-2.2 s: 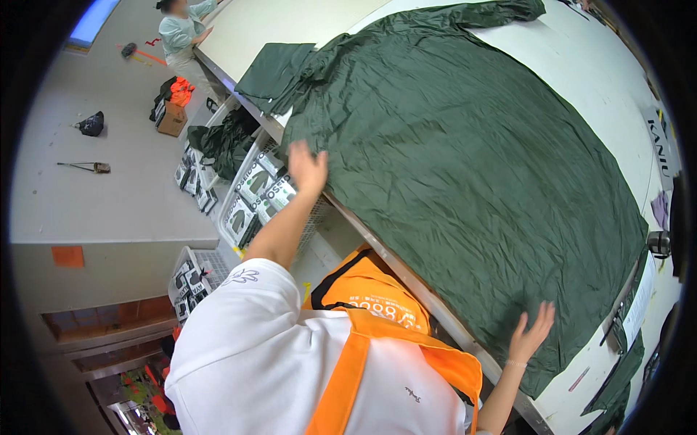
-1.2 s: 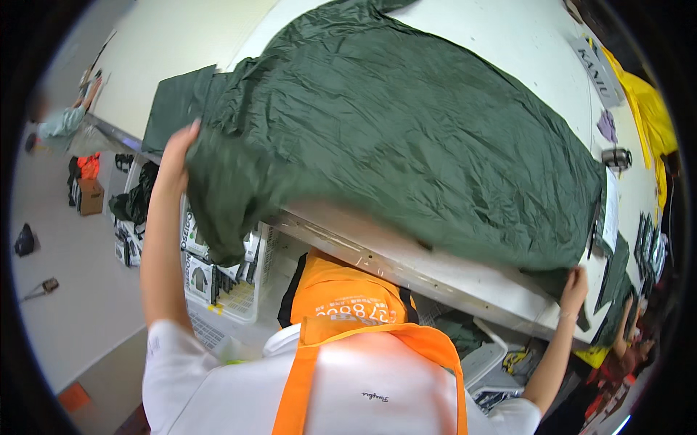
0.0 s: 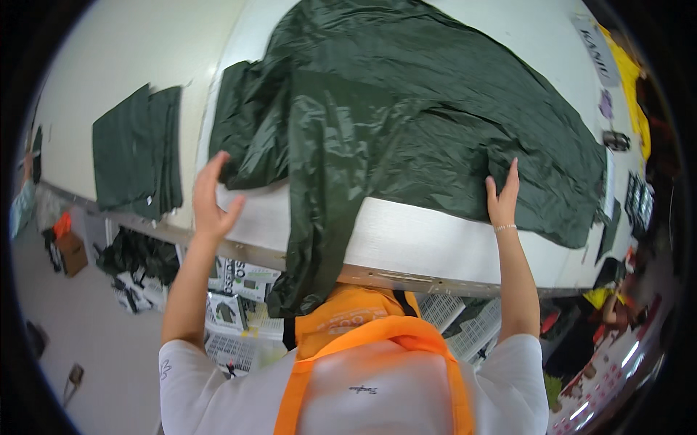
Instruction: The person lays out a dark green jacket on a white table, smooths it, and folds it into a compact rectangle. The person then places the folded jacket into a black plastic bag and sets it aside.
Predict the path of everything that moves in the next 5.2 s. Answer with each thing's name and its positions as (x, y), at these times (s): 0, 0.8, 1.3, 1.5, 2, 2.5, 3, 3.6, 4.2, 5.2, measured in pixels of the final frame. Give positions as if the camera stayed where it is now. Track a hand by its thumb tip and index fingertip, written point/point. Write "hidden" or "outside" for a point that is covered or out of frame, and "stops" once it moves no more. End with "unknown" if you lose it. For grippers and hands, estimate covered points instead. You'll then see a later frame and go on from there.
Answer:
dark green jacket: (414, 125) (417, 135) (439, 127) (449, 130) (456, 133) (457, 147) (482, 134) (482, 134) (508, 165) (457, 213)
left hand: (236, 185)/(221, 153) (255, 138)/(238, 145) (248, 140)/(235, 140) (248, 145)/(237, 134) (417, 153)/(422, 114) (402, 177)/(402, 136) (413, 174)/(421, 134) (388, 47)/(369, 11) (312, 9)/outside (274, 216)/(269, 167)
right hand: (490, 178)/(514, 158) (340, 267)/(350, 248) (515, 198)/(514, 189) (530, 174)/(539, 162) (562, 221)/(556, 224) (515, 267)/(516, 257) (560, 234)/(574, 213) (557, 147)/(559, 130) (584, 170)/(591, 167) (529, 275)/(540, 261)

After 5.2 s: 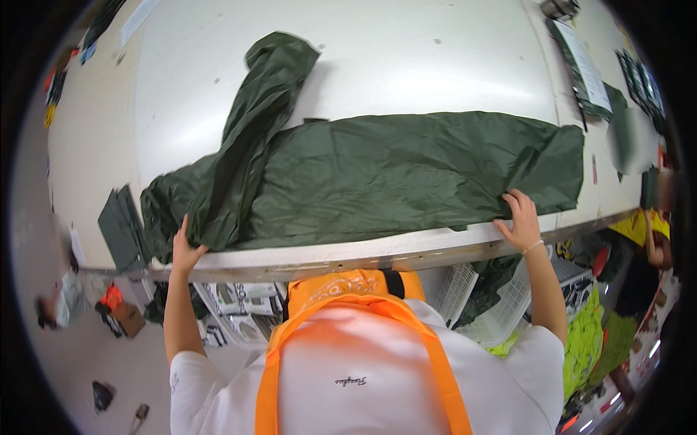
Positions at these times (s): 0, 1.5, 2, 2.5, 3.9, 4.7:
dark green jacket: (365, 183) (268, 187) (214, 216) (271, 231) (424, 164) (428, 158)
left hand: (205, 244)/(187, 212) (220, 241)/(192, 209) (162, 203)/(140, 190) (153, 198)/(154, 196) (287, 158)/(253, 130) (394, 175)/(377, 136)
right hand: (497, 223)/(504, 200) (294, 29)/(315, 26) unknown

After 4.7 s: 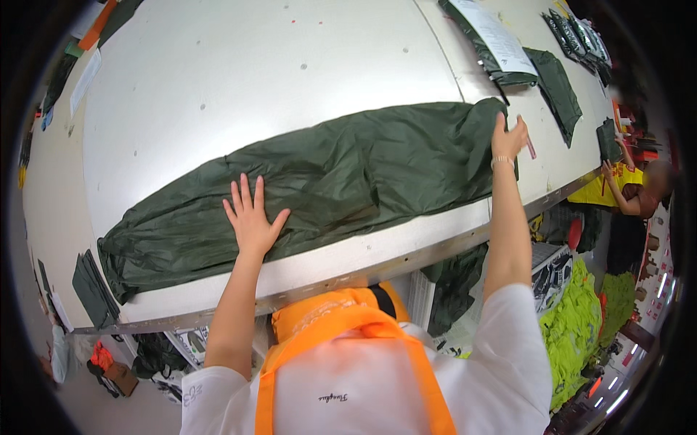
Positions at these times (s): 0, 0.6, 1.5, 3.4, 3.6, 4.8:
dark green jacket: (321, 185) (325, 192) (200, 233) (159, 242) (156, 236) (146, 251)
left hand: (286, 211)/(259, 178) (290, 216)/(263, 183) (250, 192)/(234, 173) (122, 259)/(109, 267) (122, 271)/(123, 266) (119, 294)/(121, 293)
right hand: (498, 117)/(517, 118) (490, 194)/(498, 198) (83, 165)/(86, 125) (181, 239)/(166, 225) (141, 238)/(135, 226) (123, 238)/(116, 231)

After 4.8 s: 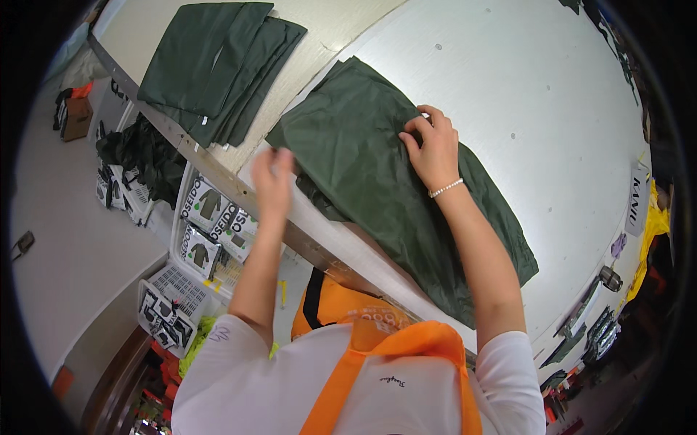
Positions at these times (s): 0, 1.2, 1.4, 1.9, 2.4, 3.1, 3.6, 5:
dark green jacket: (397, 179) (398, 184) (402, 180) (427, 249) (416, 210) (410, 212) (400, 197) (417, 225)
left hand: (285, 147)/(275, 141) (332, 190)/(301, 164) (338, 201)/(327, 174) (319, 288)/(364, 273) (332, 209)/(340, 219) (354, 223)/(353, 244) (354, 218)/(363, 216) (378, 190)/(382, 153)
right hand: (404, 137)/(411, 122) (408, 103)/(413, 97) (416, 102)/(414, 77) (490, 178)/(494, 158) (418, 113)/(423, 123) (361, 150)/(376, 137) (389, 98)/(410, 92) (402, 122)/(412, 102)

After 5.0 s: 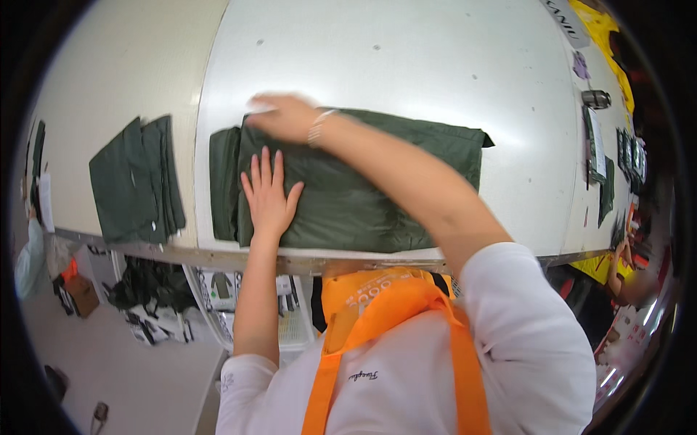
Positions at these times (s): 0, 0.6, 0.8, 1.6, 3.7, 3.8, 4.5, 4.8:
dark green jacket: (348, 185) (353, 180) (358, 178) (372, 209) (396, 201) (398, 205) (382, 201) (379, 232)
left hand: (299, 183)/(277, 154) (400, 191)/(382, 157) (405, 186)/(380, 152) (367, 193)/(395, 182) (346, 271)/(350, 259) (354, 237)/(358, 217) (365, 247)/(325, 226) (365, 284)/(323, 271)
right hand: (261, 122)/(263, 101) (459, 188)/(470, 171) (458, 189)/(471, 169) (321, 166)/(330, 132) (448, 236)/(448, 228) (443, 211)/(443, 200) (419, 202)/(437, 174) (414, 246)/(453, 215)

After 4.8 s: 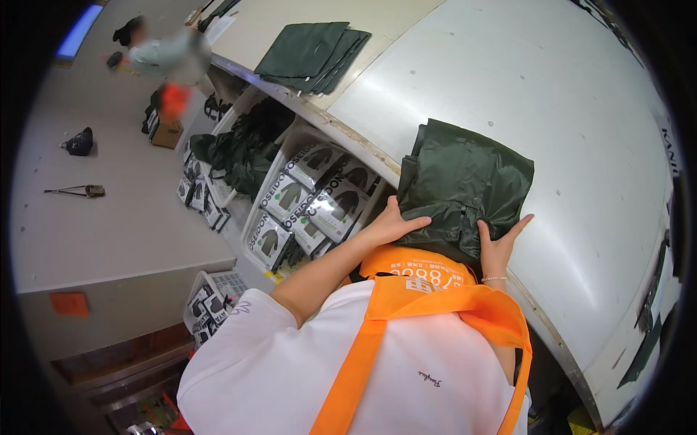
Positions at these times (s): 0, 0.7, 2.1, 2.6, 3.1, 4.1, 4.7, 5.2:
dark green jacket: (466, 190) (432, 100) (435, 174) (482, 178) (482, 177) (473, 197) (497, 190) (482, 162)
dark green storage bag: (303, 51) (303, 51) (459, 95) (465, 104) (454, 99) (491, 95) (538, 124) (511, 111)
left hand: (427, 221)/(399, 199) (433, 183)/(430, 179) (471, 125)/(471, 125) (453, 150)/(449, 150) (446, 200)/(443, 198) (475, 159)/(500, 142) (458, 169)/(486, 149) (467, 176)/(473, 169)
right hand: (486, 221)/(530, 212) (422, 140)/(439, 112) (439, 226)/(449, 186) (479, 185)/(489, 173) (476, 168)/(486, 157) (475, 162)/(489, 153) (523, 144)/(535, 146) (519, 153)/(520, 140)

